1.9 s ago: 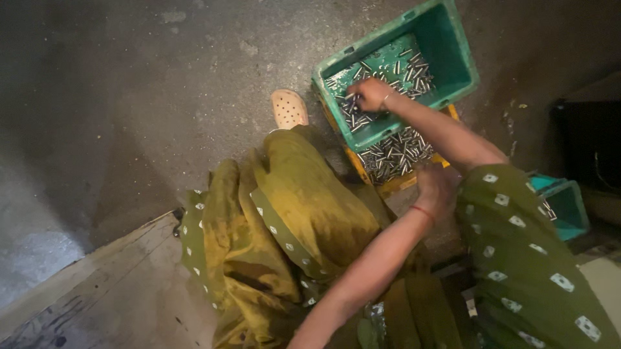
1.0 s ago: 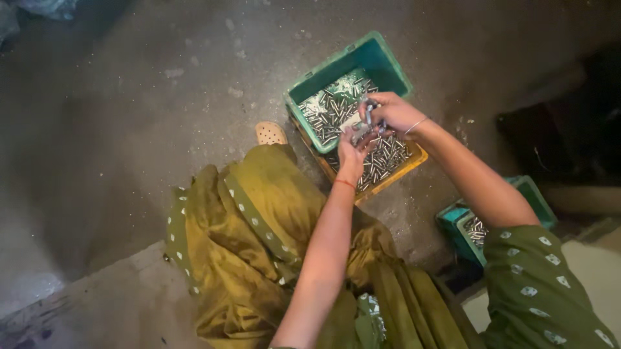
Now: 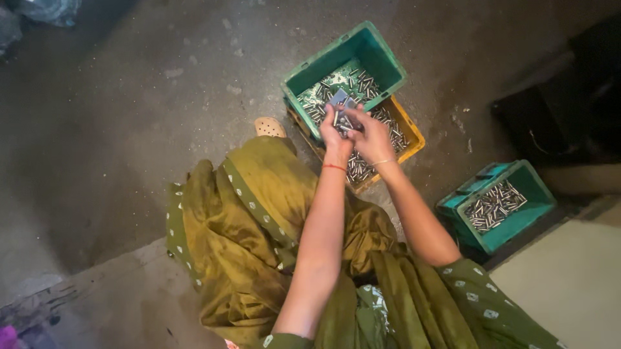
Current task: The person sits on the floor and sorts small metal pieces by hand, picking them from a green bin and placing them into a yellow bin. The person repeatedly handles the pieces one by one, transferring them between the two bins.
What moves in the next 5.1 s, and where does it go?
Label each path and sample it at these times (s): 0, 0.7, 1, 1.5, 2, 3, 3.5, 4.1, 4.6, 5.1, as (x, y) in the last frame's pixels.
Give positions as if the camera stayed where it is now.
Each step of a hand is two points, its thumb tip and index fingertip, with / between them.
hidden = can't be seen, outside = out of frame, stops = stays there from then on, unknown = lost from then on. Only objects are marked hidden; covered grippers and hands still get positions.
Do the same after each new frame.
flat slotted metal gauge: (342, 101) (348, 105) (348, 105) (364, 112) (375, 122) (365, 116) (374, 121) (370, 122) (370, 122) (380, 125)
handful of small metal pins: (343, 121) (346, 128) (347, 129) (357, 134) (366, 141) (357, 140) (365, 140) (362, 143) (360, 138) (370, 142)
left hand: (325, 102)/(340, 105) (333, 106)/(344, 109) (333, 104)/(344, 110) (352, 108)/(358, 121) (361, 109)/(366, 130) (349, 107)/(359, 121) (360, 111)/(367, 128) (358, 109)/(364, 126) (355, 110)/(365, 121) (365, 111)/(373, 128)
right hand: (351, 135)/(347, 110) (388, 124)/(386, 118) (395, 127)/(385, 131) (390, 126)/(388, 122) (382, 131)/(380, 126) (358, 152)/(360, 140) (387, 134)/(386, 126) (389, 140)/(388, 130) (364, 155)/(367, 147) (395, 132)/(390, 125)

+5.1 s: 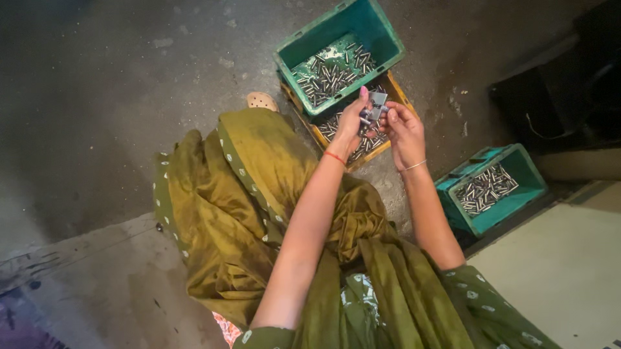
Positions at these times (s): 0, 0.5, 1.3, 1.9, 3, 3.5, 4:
flat slotted metal gauge: (376, 105) (381, 111) (372, 99) (371, 105) (361, 95) (366, 103) (376, 113)
left hand: (361, 89)/(368, 108) (369, 91)/(375, 111) (355, 89)/(369, 104) (355, 87)/(365, 107) (343, 87)/(356, 100) (353, 88)/(360, 108) (367, 94)/(369, 115)
right hand: (391, 112)/(386, 105) (386, 117)/(383, 111) (364, 121)/(367, 110) (392, 109)/(387, 105) (369, 131)/(384, 108) (388, 110)/(384, 105) (379, 118)/(378, 111)

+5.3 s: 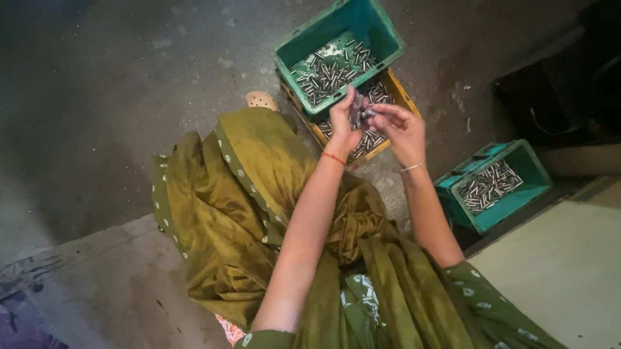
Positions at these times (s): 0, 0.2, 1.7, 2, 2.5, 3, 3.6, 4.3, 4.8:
left hand: (347, 88)/(357, 99) (354, 88)/(359, 108) (343, 86)/(355, 92) (354, 86)/(370, 97) (361, 89)/(367, 100) (353, 87)/(366, 96) (344, 86)/(369, 93) (350, 87)/(365, 98) (345, 86)/(364, 92)
right hand: (375, 118)/(374, 108) (375, 115)/(372, 108) (385, 117)/(371, 114) (378, 112)/(380, 105) (376, 116)/(378, 111) (381, 119)/(391, 120) (362, 124)/(367, 114) (369, 113)/(368, 107) (379, 111)/(373, 109)

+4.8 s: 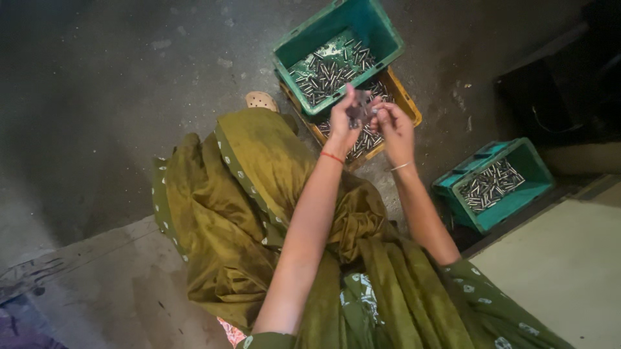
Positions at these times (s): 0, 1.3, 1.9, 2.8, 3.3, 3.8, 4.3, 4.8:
flat slotted metal gauge: (361, 104) (365, 110) (356, 102) (359, 108) (365, 110) (361, 117) (366, 113) (374, 115)
left hand: (345, 85)/(364, 91) (360, 87)/(378, 94) (344, 85)/(365, 89) (351, 86)/(373, 95) (358, 89)/(369, 101) (360, 96)/(367, 106) (361, 92)/(375, 101) (367, 92)/(365, 109)
right hand: (380, 110)/(373, 108) (373, 117)/(372, 111) (376, 116)/(378, 108) (377, 116)/(371, 108) (376, 116)/(376, 112) (372, 119)/(374, 111) (374, 110)/(367, 118) (385, 118)/(377, 124)

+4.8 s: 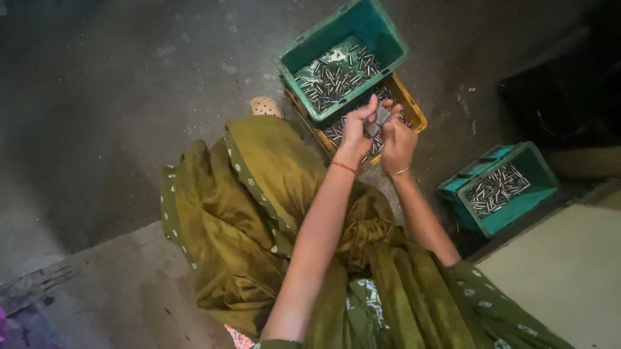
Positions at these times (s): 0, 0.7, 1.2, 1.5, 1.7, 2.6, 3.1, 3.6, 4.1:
flat slotted metal gauge: (377, 119) (366, 113) (368, 114) (364, 114) (361, 115) (358, 117) (362, 116) (359, 117) (354, 104)
handful of small metal pins: (361, 130) (361, 128) (362, 129) (358, 128) (356, 130) (358, 130) (357, 125) (355, 121) (354, 116)
left hand: (371, 96)/(369, 113) (359, 91)/(378, 101) (363, 94)/(374, 104) (360, 96)/(373, 104) (356, 94)/(366, 103) (354, 92)/(354, 104) (359, 95)/(361, 108) (358, 96)/(358, 106) (340, 85)/(354, 91)
right hand: (390, 122)/(381, 129) (379, 117)/(378, 110) (377, 121)/(378, 113) (371, 121)/(372, 118) (369, 120)/(370, 116) (373, 120)/(367, 114) (370, 124)/(373, 117) (365, 127)/(364, 128) (482, 189)/(521, 176)

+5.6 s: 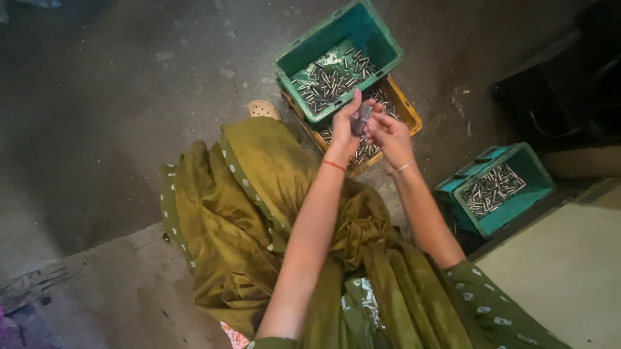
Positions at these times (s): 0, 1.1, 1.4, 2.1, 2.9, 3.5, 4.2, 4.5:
flat slotted metal gauge: (362, 116) (369, 119) (368, 118) (367, 112) (367, 118) (372, 129) (357, 109) (364, 123)
left hand: (353, 92)/(368, 100) (366, 96)/(377, 108) (357, 93)/(366, 104) (356, 94)/(378, 103) (366, 98)/(371, 107) (379, 119)/(377, 131) (348, 91)/(352, 107) (369, 117)/(363, 118)
right hand: (369, 125)/(367, 115) (377, 123)/(375, 117) (379, 125)/(376, 120) (371, 124)/(379, 113) (377, 123)/(376, 117) (381, 139)/(379, 133) (431, 116)/(421, 119) (391, 112)/(396, 100)

